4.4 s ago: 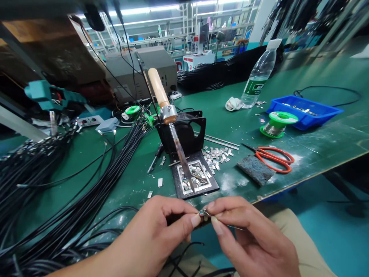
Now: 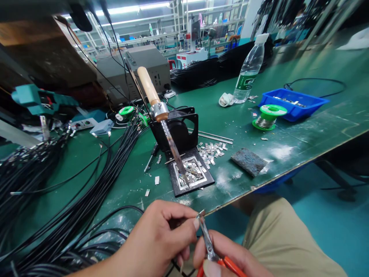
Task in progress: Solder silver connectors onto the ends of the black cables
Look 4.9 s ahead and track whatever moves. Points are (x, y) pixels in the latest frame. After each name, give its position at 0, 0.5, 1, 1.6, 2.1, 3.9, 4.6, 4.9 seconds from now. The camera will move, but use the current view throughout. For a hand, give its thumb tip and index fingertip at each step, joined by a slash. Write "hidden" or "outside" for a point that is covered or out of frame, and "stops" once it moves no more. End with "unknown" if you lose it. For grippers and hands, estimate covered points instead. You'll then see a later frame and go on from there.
red-handled scissors: hidden hidden hidden (226, 233) (224, 230) (271, 154) stops
black cable with silver connector: (199, 216) (200, 216) (202, 223) (201, 224) (201, 223) (191, 208) (188, 195) (188, 193)
left hand: (213, 224)/(200, 246) (212, 223)/(202, 247) (218, 226)/(208, 247) (213, 228)/(208, 245) (216, 232)/(208, 248) (197, 206)/(191, 215) (200, 198)/(191, 205) (201, 200)/(191, 204)

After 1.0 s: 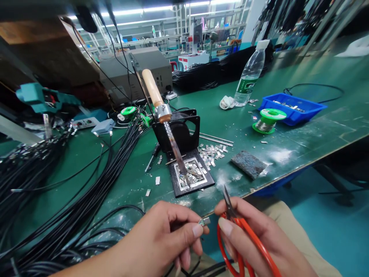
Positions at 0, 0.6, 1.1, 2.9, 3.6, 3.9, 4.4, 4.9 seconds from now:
red-handled scissors: hidden (226, 231) (224, 228) (271, 157) stops
black cable with silver connector: (202, 222) (201, 223) (201, 222) (191, 208) (189, 195) (189, 193) (189, 192) (189, 190)
left hand: (219, 226)/(208, 247) (213, 227)/(208, 245) (217, 232)/(208, 247) (197, 206)/(191, 215) (201, 198)/(192, 205) (202, 200)/(191, 204) (202, 199)/(192, 203) (197, 194)/(189, 204)

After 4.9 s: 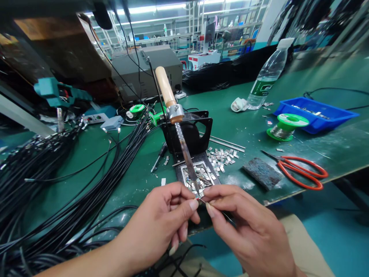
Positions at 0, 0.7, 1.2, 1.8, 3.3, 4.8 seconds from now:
short piece of solder wire: (214, 209) (215, 209) (214, 207) (214, 208) (215, 209) (221, 217)
left hand: (207, 203)/(198, 213) (210, 205)/(197, 213) (208, 202)/(196, 210) (209, 201)/(197, 209) (211, 203)/(197, 212) (216, 212)/(200, 219)
right hand: (212, 205)/(212, 213) (212, 204)/(212, 213) (212, 203)/(211, 211) (211, 203)/(212, 213) (212, 205)/(212, 213) (214, 212)/(216, 220)

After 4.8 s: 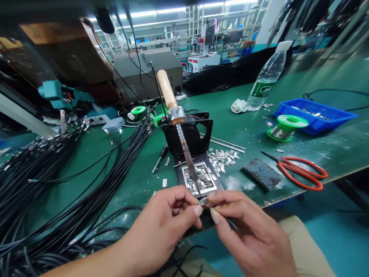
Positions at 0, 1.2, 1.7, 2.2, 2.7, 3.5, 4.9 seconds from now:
black cable with silver connector: hidden hidden outside (204, 249) (201, 235) (200, 227) (200, 225)

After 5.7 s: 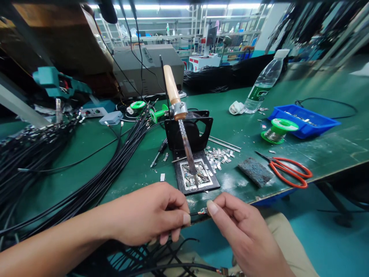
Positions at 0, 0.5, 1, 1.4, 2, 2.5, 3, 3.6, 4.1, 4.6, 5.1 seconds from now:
black cable with silver connector: (197, 214) (196, 213) (196, 212) (198, 213) (200, 204) (198, 199) (198, 197) (198, 195) (198, 193) stops
short piece of solder wire: hidden hidden hidden hidden hidden (209, 202) (214, 207) (215, 207) (214, 205) (213, 204) (212, 202)
left hand: (194, 224)/(180, 233) (191, 223)/(182, 234) (194, 222)/(182, 234) (199, 219)/(189, 230) (204, 212)/(196, 216) (204, 205)/(190, 213) (206, 203)/(190, 210) (202, 201)/(192, 207) (199, 196)/(194, 204) stops
right hand: (208, 200)/(215, 224) (206, 199)/(213, 223) (204, 198)/(211, 221) (205, 200)/(209, 221) (218, 207)/(215, 204) (215, 206)/(214, 210) (210, 203)/(209, 210) (209, 200)/(208, 207) (209, 198)/(207, 203) stops

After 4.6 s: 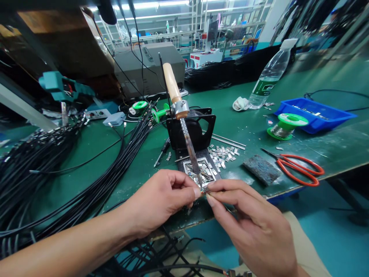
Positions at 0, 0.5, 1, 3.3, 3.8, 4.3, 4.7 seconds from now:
black cable with silver connector: hidden hidden hidden hidden hidden (199, 231) (197, 223)

